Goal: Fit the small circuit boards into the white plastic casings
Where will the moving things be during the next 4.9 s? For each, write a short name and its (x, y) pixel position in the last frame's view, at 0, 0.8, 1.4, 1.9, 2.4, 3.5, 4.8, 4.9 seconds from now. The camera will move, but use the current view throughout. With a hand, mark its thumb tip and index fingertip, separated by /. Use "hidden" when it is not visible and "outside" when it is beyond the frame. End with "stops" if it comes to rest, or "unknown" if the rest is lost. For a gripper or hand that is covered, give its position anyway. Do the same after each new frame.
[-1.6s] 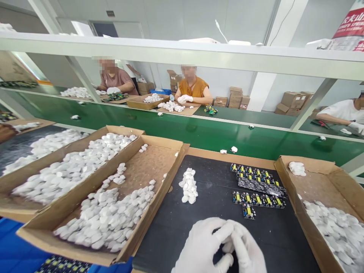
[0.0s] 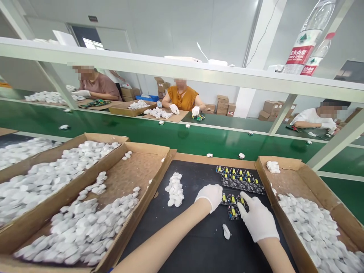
small circuit board with yellow transformer: (219, 199) (221, 195) (216, 197) (217, 198) (220, 197) (217, 194) (212, 197) (212, 196)
right hand: (241, 203)/(241, 194) (238, 204)/(238, 186) (212, 200)/(213, 193) (213, 207)/(214, 187) (216, 203)/(215, 189) (220, 200)/(216, 184) (214, 209)/(212, 197) (215, 208)/(212, 195)

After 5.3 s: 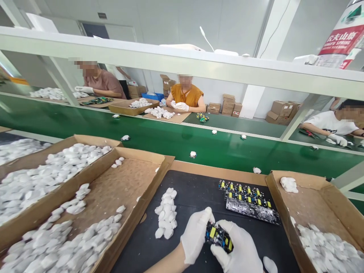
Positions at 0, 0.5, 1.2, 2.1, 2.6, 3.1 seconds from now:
small circuit board with yellow transformer: (212, 233) (213, 237) hidden hidden hidden (205, 213)
small circuit board with yellow transformer: (226, 242) (227, 246) (220, 229) hidden hidden hidden
small circuit board with yellow transformer: hidden hidden (230, 235) (228, 234) (220, 238) (218, 240)
left hand: (212, 205)/(210, 229) (212, 210)/(212, 233) (203, 204)/(205, 196) (211, 231)/(219, 229) (210, 237)/(213, 230) (218, 239)/(219, 236)
right hand: (217, 244)/(216, 224) (214, 246)/(220, 227) (223, 243)/(222, 214) (218, 244)/(219, 207) (210, 245)/(215, 231) (222, 238)/(222, 228)

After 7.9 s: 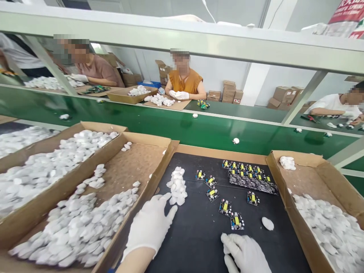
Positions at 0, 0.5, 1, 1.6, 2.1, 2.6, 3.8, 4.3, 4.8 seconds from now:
left hand: (171, 204)/(170, 197) (171, 203)/(171, 207) (201, 235)/(202, 223) (179, 235)/(197, 220) (172, 195)/(175, 181) (175, 194)/(174, 185) (189, 225)/(190, 219) (205, 242)/(206, 249) (171, 201)/(174, 193)
right hand: (235, 252)/(221, 239) (231, 252)/(221, 249) unknown

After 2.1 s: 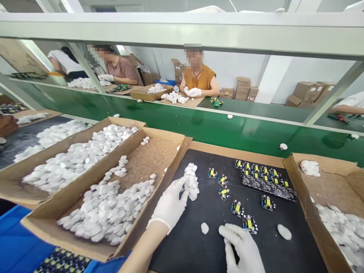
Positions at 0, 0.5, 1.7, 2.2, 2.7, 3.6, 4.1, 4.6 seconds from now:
left hand: (185, 191)/(188, 178) (187, 190)/(187, 181) (202, 223)/(202, 217) (217, 243)/(218, 250) (183, 196)/(187, 190) (183, 219)/(188, 204) (166, 216)/(177, 205) (186, 186)/(200, 180)
right hand: (231, 241)/(219, 229) (227, 244)/(218, 226) (269, 245)/(265, 232) (221, 250)/(217, 236) (226, 241)/(218, 228) (227, 238)/(222, 226) (208, 235)/(199, 223) (208, 237)/(198, 224)

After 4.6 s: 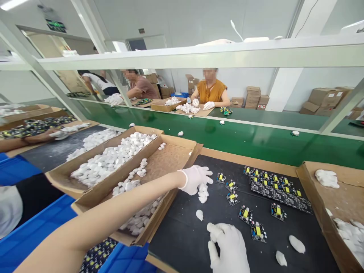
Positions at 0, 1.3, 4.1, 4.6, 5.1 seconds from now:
left hand: (196, 189)/(209, 184) (204, 156)/(205, 169) unknown

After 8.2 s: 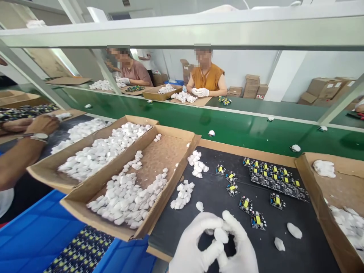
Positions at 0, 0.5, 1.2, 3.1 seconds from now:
small circuit board with yellow transformer: (258, 221) (258, 221) (264, 227) outside
small white round piece: (221, 235) (234, 233) stops
left hand: (226, 244)/(224, 232) outside (263, 238)/(264, 220) outside

